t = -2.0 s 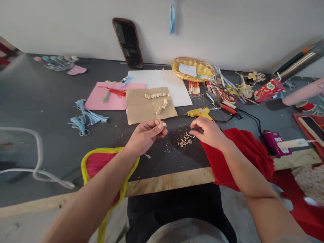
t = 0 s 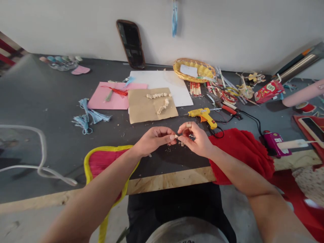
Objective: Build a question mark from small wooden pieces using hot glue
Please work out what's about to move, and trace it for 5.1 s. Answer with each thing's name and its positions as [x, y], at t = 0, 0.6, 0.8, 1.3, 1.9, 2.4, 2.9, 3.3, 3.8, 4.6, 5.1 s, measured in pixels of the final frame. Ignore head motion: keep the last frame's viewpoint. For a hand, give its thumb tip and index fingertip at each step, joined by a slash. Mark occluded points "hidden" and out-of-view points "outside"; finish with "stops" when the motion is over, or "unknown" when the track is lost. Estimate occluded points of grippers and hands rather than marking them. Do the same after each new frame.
small glued cluster of wooden pieces: [176, 136] [177, 139] [177, 139] [177, 139] [177, 138] [176, 138] [176, 138] [172, 131] stops
left hand: [177, 137]/[176, 140] [179, 139]/[177, 143] [178, 140]/[177, 143] [178, 139]/[176, 144] [178, 139]/[177, 143] [178, 137]/[177, 142] [177, 137]/[176, 141] [172, 131]/[172, 133] stops
right hand: [179, 138]/[181, 131] [178, 138]/[181, 134] [178, 139]/[181, 135] [179, 141]/[179, 129] [179, 141]/[178, 131] [179, 140]/[178, 131] [184, 134]/[185, 122] [186, 127]/[191, 121] [191, 123]/[194, 109] [201, 116]/[201, 112] [204, 119]/[206, 116]

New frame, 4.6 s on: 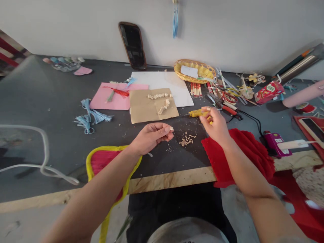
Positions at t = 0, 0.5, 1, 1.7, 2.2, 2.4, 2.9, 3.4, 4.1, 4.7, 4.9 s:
yellow hot glue gun: [200, 113] [202, 114] [200, 114] [195, 120] [195, 120] [195, 120] [199, 113] [198, 116] stops
small glued cluster of wooden pieces: [172, 129] [173, 130] [168, 124] [167, 123] [167, 123] [167, 123] [168, 124] [172, 129] [174, 130] [176, 134] [176, 134]
left hand: [171, 128]/[171, 132] [172, 130]/[172, 132] [168, 125]/[169, 128] [168, 124]/[168, 127] [167, 124]/[168, 127] [167, 124]/[167, 127] [168, 124]/[169, 127] [172, 129]/[172, 132] [174, 130]/[174, 133] [177, 134]/[178, 137] [178, 134]/[178, 137]
right hand: [202, 116]/[202, 112] [204, 119]/[207, 116] [201, 123]/[199, 120] [196, 128]/[194, 130] [195, 129]/[193, 128] [195, 129]/[193, 130] [200, 119]/[196, 121] [196, 123]/[192, 124] [183, 130]/[183, 132] [177, 135]/[179, 137] [177, 135]/[180, 137]

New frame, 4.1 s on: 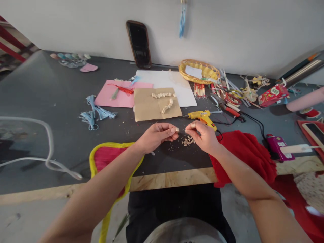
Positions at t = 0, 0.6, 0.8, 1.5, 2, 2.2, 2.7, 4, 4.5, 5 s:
yellow hot glue gun: [202, 116] [202, 116] [202, 116] [202, 116] [202, 116] [202, 116] [202, 116] [202, 115] [208, 108] [208, 105]
small glued cluster of wooden pieces: [177, 130] [179, 133] [179, 133] [180, 134] [180, 138] [180, 136] [180, 136] [173, 126] [170, 124] [167, 121]
left hand: [177, 130]/[177, 133] [181, 133]/[181, 136] [181, 134]/[181, 137] [181, 133]/[180, 137] [182, 137]/[179, 142] [182, 136]/[179, 140] [182, 137]/[180, 140] [173, 126]/[172, 130] [170, 124]/[170, 127] [166, 121]/[167, 125]
right hand: [187, 130]/[186, 132] [181, 134]/[183, 137] [181, 135]/[183, 136] [185, 135]/[184, 135] [182, 140]/[178, 136] [182, 138]/[180, 135] [182, 139]/[180, 136] [204, 122]/[209, 119] [211, 115]/[209, 115] [210, 120]/[209, 116]

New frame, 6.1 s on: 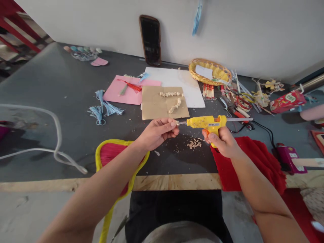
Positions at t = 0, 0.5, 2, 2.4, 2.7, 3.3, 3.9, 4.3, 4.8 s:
yellow hot glue gun: [208, 124] [207, 124] [212, 104] [213, 106] stops
small glued cluster of wooden pieces: [177, 123] [177, 123] [178, 123] [179, 126] [182, 129] [185, 134] [186, 135] stops
tiny wooden piece: hidden hidden hidden hidden [194, 139] [188, 136] stops
left hand: [177, 123]/[176, 128] [177, 122]/[175, 128] [177, 123]/[176, 128] [179, 125]/[178, 130] [182, 129]/[181, 131] [186, 135]/[185, 137] [187, 136]/[185, 138] stops
right hand: [209, 133]/[206, 134] [210, 134]/[206, 132] [217, 108]/[218, 109] [196, 137]/[197, 139] [197, 139]/[197, 142] [190, 137]/[191, 138] stops

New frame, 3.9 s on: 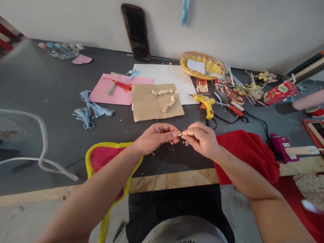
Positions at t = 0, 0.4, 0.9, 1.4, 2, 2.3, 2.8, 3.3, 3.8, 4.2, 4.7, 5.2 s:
yellow hot glue gun: [206, 101] [206, 101] [206, 101] [206, 101] [206, 101] [206, 101] [206, 101] [206, 102] [216, 98] [202, 112] [198, 115] [198, 115]
small glued cluster of wooden pieces: [179, 134] [179, 134] [180, 136] [180, 139] [180, 138] [180, 138] [177, 133] [176, 129] [172, 127] [166, 120] stops
left hand: [180, 134]/[180, 137] [180, 135]/[179, 137] [181, 136]/[179, 138] [181, 138]/[177, 143] [181, 137]/[178, 140] [181, 138]/[178, 141] [177, 133]/[175, 135] [174, 130]/[174, 132] [171, 128]/[172, 129] [165, 119]/[166, 123] stops
right hand: [183, 136]/[185, 137] [184, 136]/[185, 137] [184, 137]/[185, 137] [181, 142]/[179, 138] [181, 139]/[180, 137] [180, 140]/[180, 137] [212, 109]/[216, 104] [207, 111]/[212, 106] [216, 110]/[214, 104] [209, 124]/[204, 113] [205, 126]/[202, 115] [205, 127]/[202, 116]

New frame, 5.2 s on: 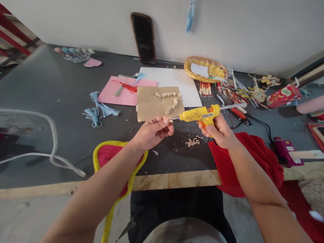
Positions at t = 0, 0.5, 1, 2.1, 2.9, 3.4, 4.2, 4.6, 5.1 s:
yellow hot glue gun: [202, 115] [202, 116] [209, 103] [208, 106] stops
small glued cluster of wooden pieces: [171, 121] [170, 120] [172, 121] [173, 121] [182, 132] [183, 135] [183, 136] [183, 135] [183, 138]
left hand: [169, 120]/[169, 125] [169, 119]/[168, 125] [170, 120]/[170, 126] [172, 122]/[171, 126] [183, 133]/[181, 135] [184, 135]/[183, 137] [184, 135]/[182, 138] [184, 135]/[182, 138] [184, 138]/[182, 142]
right hand: [208, 127]/[205, 117] [208, 128]/[205, 117] [206, 112]/[210, 106] [192, 136]/[189, 137] [189, 135]/[187, 137] [185, 138]/[190, 139] [188, 137]/[187, 140] [190, 136]/[188, 136] [185, 141]/[181, 136]

